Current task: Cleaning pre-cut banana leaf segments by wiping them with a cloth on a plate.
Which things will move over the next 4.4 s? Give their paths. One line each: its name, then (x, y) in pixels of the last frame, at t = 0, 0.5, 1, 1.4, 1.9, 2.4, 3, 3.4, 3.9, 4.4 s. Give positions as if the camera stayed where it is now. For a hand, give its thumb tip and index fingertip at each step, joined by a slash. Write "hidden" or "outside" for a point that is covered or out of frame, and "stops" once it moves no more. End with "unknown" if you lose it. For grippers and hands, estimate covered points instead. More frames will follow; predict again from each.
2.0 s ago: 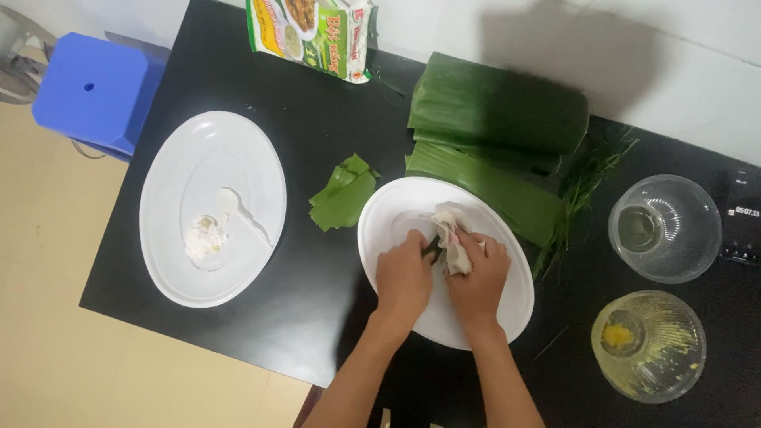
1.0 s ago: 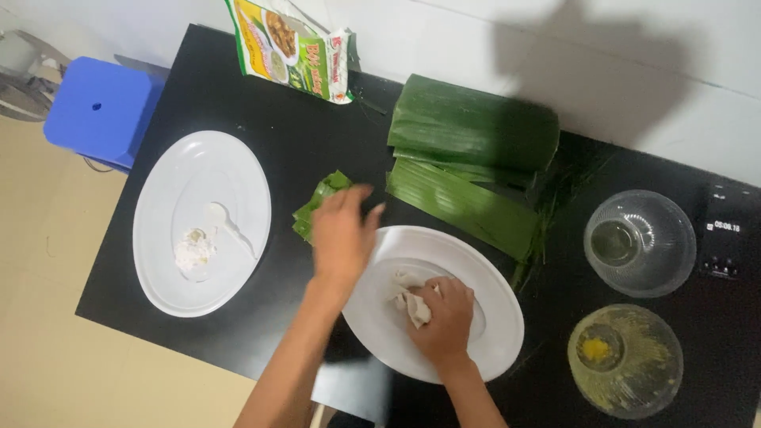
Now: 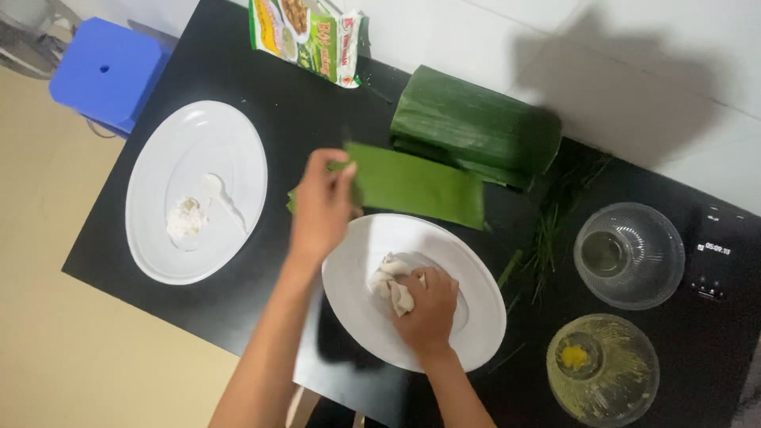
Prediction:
off-white wiping cloth: (396, 283) (490, 337) (496, 258) (472, 329) (465, 313) (380, 265) (413, 238) (428, 237) (427, 238) (466, 258)
wide banana leaf segment: (414, 187) (359, 269) (382, 257) (412, 297) (410, 263) (451, 258) (429, 273) (373, 280) (307, 270) (323, 220)
empty white oval plate: (414, 294) (414, 294) (433, 306) (451, 302) (421, 272) stops
left hand: (350, 168)/(346, 166) (263, 289)/(256, 265) (320, 289)/(308, 285) (352, 340)/(360, 340) (346, 293)/(342, 302) (353, 289)/(355, 290) (359, 269)/(352, 271) (315, 277)/(310, 282) (235, 288)/(231, 300) (242, 336)/(266, 323)
right hand: (392, 288)/(400, 287) (493, 328)/(491, 323) (505, 269)/(507, 249) (483, 329)/(486, 311) (476, 319)/(486, 299) (376, 293)/(376, 262) (413, 292)/(406, 255) (427, 291)/(419, 254) (436, 290)/(420, 254) (470, 288)/(484, 257)

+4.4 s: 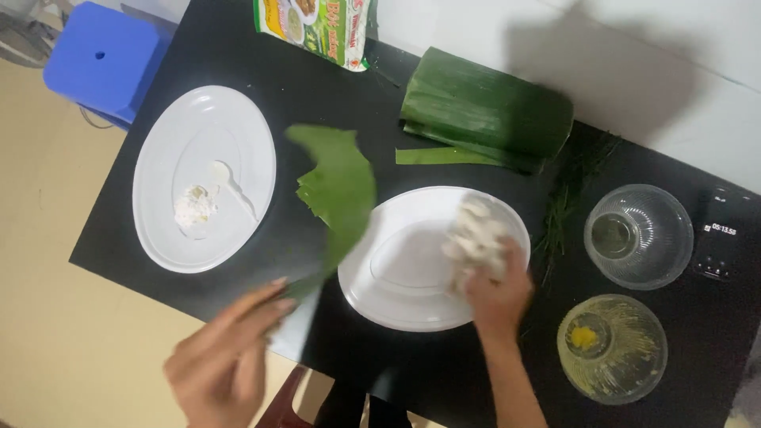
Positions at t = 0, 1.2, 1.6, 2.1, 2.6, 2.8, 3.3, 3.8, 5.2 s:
off-white wiping cloth: (476, 241) (389, 246) (438, 238) (457, 236) (463, 245) (528, 274) (392, 231) (438, 226) (393, 232)
wide banana leaf segment: (342, 202) (454, 268) (436, 267) (380, 270) (366, 202) (429, 220) (443, 240) (369, 270) (439, 248)
left hand: (263, 319)/(287, 306) (371, 266)/(364, 244) (375, 263)/(359, 252) (318, 266)/(305, 261) (257, 259)/(250, 248) (342, 245)/(341, 240) (370, 267)/(364, 261) (315, 284)/(304, 291) (366, 268)/(345, 220)
right hand: (480, 271)/(494, 240) (385, 271)/(384, 236) (435, 263)/(434, 228) (450, 268)/(453, 226) (473, 267)/(473, 231) (569, 270)/(552, 274) (374, 257)/(374, 228) (438, 257)/(433, 218) (402, 262)/(388, 231)

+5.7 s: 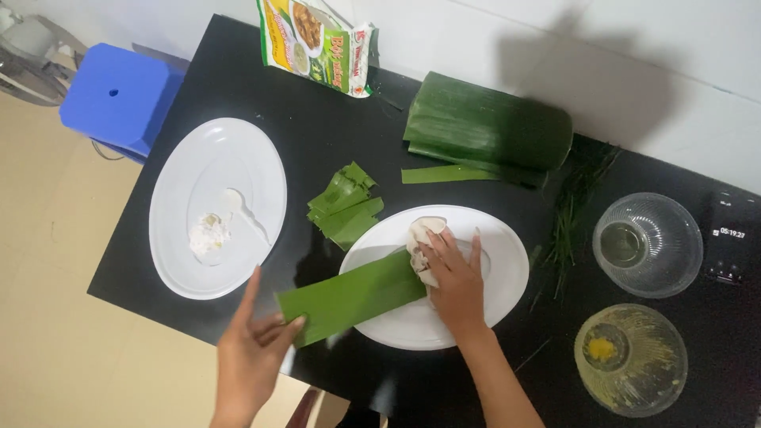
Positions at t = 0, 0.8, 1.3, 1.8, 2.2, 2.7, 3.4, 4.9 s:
off-white wiping cloth: (426, 246) (453, 244) (443, 247) (481, 263) (405, 236) (440, 232) (553, 281) (450, 235)
wide banana leaf segment: (357, 296) (417, 297) (338, 294) (431, 273) (454, 255) (398, 260) (379, 290) (400, 273)
left hand: (303, 326)/(253, 269) (393, 310)/(390, 284) (279, 284)/(287, 274) (394, 278)/(385, 257) (384, 261)/(382, 247) (349, 263)/(337, 264) (368, 290)/(385, 274) (360, 269)/(356, 283)
right hand: (435, 280)/(422, 246) (429, 300)/(418, 293) (420, 288)/(432, 240) (503, 265)/(504, 244) (392, 265)/(393, 243) (433, 258)/(435, 238) (573, 276)/(586, 262) (450, 252)/(452, 239)

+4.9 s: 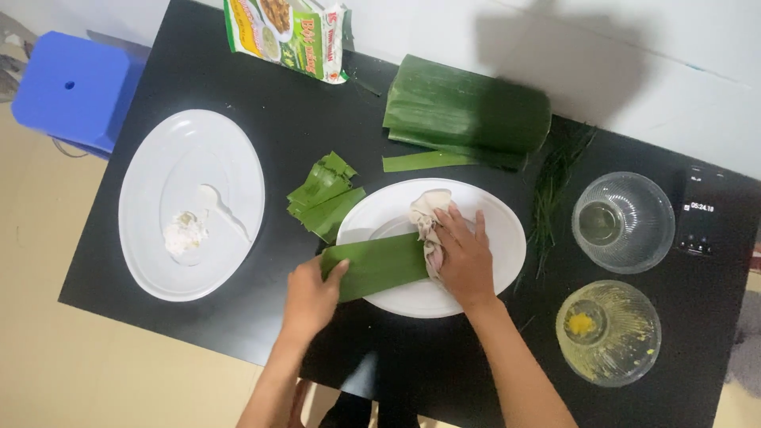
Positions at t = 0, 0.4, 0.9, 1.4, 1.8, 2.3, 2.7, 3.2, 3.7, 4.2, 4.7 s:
off-white wiping cloth: (432, 222) (432, 221) (432, 258) stops
wide banana leaf segment: (383, 264) (307, 255) (399, 277) (409, 278) (395, 245) (353, 231) (299, 218) (314, 233) (392, 177) (449, 177) (452, 176)
narrow banana leaf strip: (430, 160) (430, 160) (430, 160) (430, 160) (430, 160) (430, 160) (430, 160) (426, 158) (512, 166) (537, 208) (500, 219)
left hand: (342, 262)/(338, 276) (252, 267)/(263, 284) outside/(424, 345) (372, 248)/(353, 202) (338, 230)/(340, 247) (295, 237)/(298, 218) (244, 233)/(245, 226) (255, 252)/(261, 250) (367, 163)/(333, 155) (399, 152)/(385, 145) (384, 143)/(370, 142)
right hand: (432, 240)/(433, 227) (440, 238)/(433, 225) (474, 268)/(399, 250) (417, 275)/(401, 251) (446, 281)/(449, 263) (486, 206)/(490, 181) (472, 186)/(464, 175) (460, 151)/(462, 172) (552, 197)/(555, 186) (582, 237)/(587, 227) (547, 243)/(548, 232)

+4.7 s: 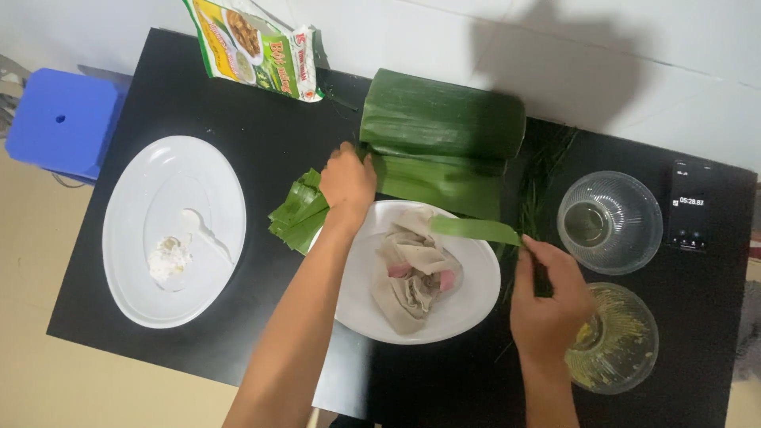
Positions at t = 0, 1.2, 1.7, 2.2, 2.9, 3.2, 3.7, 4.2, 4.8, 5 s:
off-white wiping cloth: (414, 272) (429, 253) (383, 279) (390, 266) (410, 263) (440, 271) (395, 295) (387, 273) (409, 270) (392, 282)
narrow banana leaf strip: (476, 229) (305, 290) (434, 266) (431, 271) (346, 283) (318, 279) (447, 290) (430, 282) (278, 269) (277, 297)
left hand: (366, 157)/(352, 157) (286, 297)/(288, 290) (372, 290)/(373, 293) (371, 279)/(370, 282) (292, 294)/(294, 297) (286, 315)/(297, 302) (377, 279)/(372, 277) (367, 277)/(369, 279) (220, 300)/(230, 307) (291, 337)/(274, 310)
right hand: (526, 251)/(526, 240) (440, 282)/(443, 256) (380, 304)/(389, 275) (404, 272)/(397, 266) (426, 275)/(417, 264) (460, 281)/(466, 267) (404, 290)/(409, 282) (411, 275)/(401, 268) (431, 283)/(429, 258) (404, 286)/(424, 255)

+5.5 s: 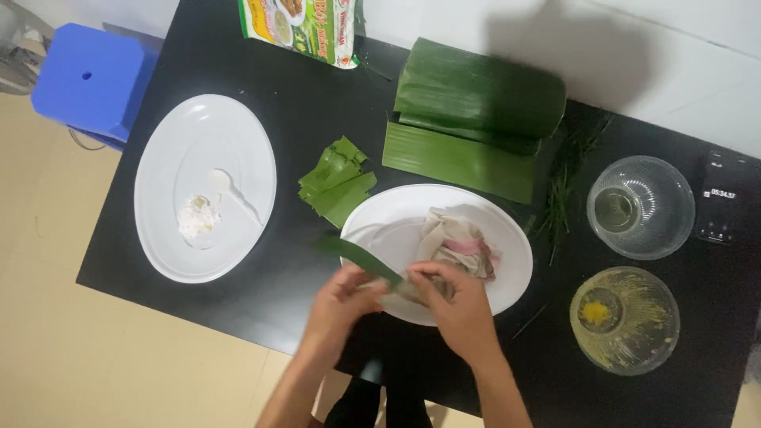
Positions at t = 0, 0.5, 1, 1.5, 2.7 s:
off-white wiping cloth: (455, 247) (455, 247) (422, 251) (524, 252) (440, 241)
narrow banana leaf strip: (366, 262) (319, 213) (296, 191) (412, 250) (388, 251)
left hand: (385, 290)/(384, 270) (297, 245)/(296, 227) (318, 227)/(306, 236) (390, 258)/(403, 239) (363, 253)/(361, 247)
right hand: (412, 277)/(404, 270) (432, 261)/(445, 237) (420, 274)/(436, 239) (548, 274)/(555, 253) (448, 251)/(447, 249)

